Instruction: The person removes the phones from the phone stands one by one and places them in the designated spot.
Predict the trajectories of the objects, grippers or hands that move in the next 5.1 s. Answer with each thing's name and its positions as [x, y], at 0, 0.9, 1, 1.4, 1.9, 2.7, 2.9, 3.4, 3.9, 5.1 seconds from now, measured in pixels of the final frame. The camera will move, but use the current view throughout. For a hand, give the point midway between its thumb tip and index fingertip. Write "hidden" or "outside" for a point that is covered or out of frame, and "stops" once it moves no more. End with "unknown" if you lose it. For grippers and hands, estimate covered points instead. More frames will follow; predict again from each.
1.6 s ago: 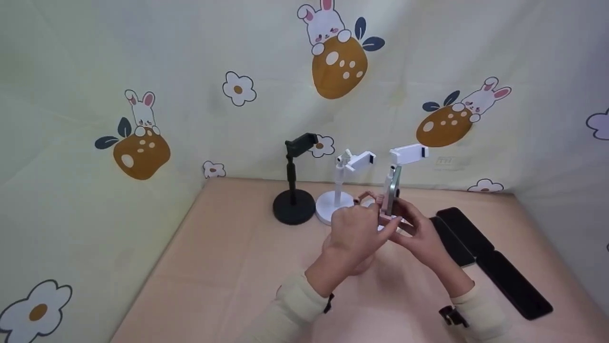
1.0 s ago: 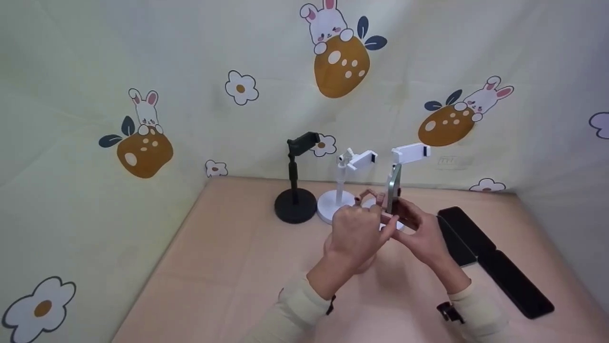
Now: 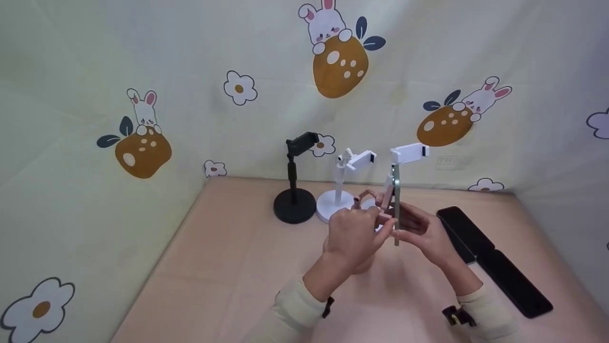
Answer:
green-edged smartphone: [397, 204] [403, 211] [405, 212] [411, 215] [418, 219] [426, 227] [429, 229] [434, 232] [444, 240] [470, 276]
left hand: [379, 223] [372, 227] [370, 226] [360, 222] [352, 217] stops
right hand: [390, 217] [394, 226] [396, 226] [403, 229] [411, 235] [422, 240] [425, 243] [431, 247] [445, 257] [477, 295]

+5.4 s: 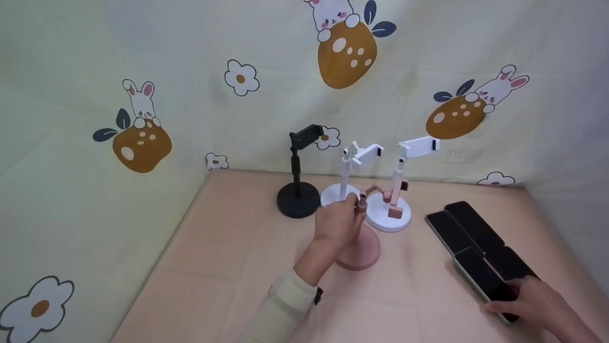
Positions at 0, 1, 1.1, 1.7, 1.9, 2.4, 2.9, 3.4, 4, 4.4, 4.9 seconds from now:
green-edged smartphone: [485, 283] [494, 294] stops
pink phone stand: [359, 225] [359, 225] [359, 225] [359, 225] [359, 225] [359, 225] [359, 225] [359, 225] [358, 224] [370, 225] [389, 222]
left hand: [356, 212] [357, 212] [356, 212] [356, 212] [356, 214] [354, 218] [347, 223] [345, 225] stops
right hand: [491, 302] [504, 318] [505, 316] [502, 313] [493, 295] [441, 260] [385, 229] [357, 210] [358, 207] [369, 205] [391, 205]

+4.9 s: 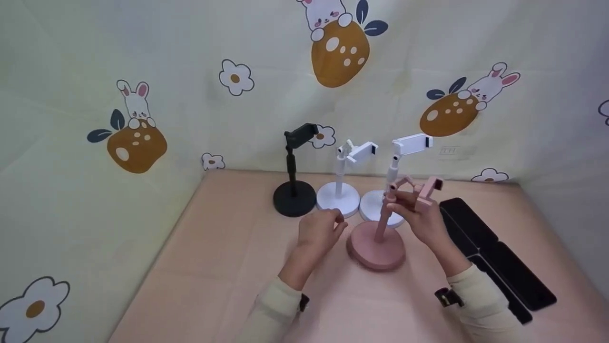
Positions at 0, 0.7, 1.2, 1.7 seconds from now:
pink phone stand: [383, 219] [418, 202] [431, 179] hidden
right hand: [385, 202] [422, 182] [439, 159] unknown

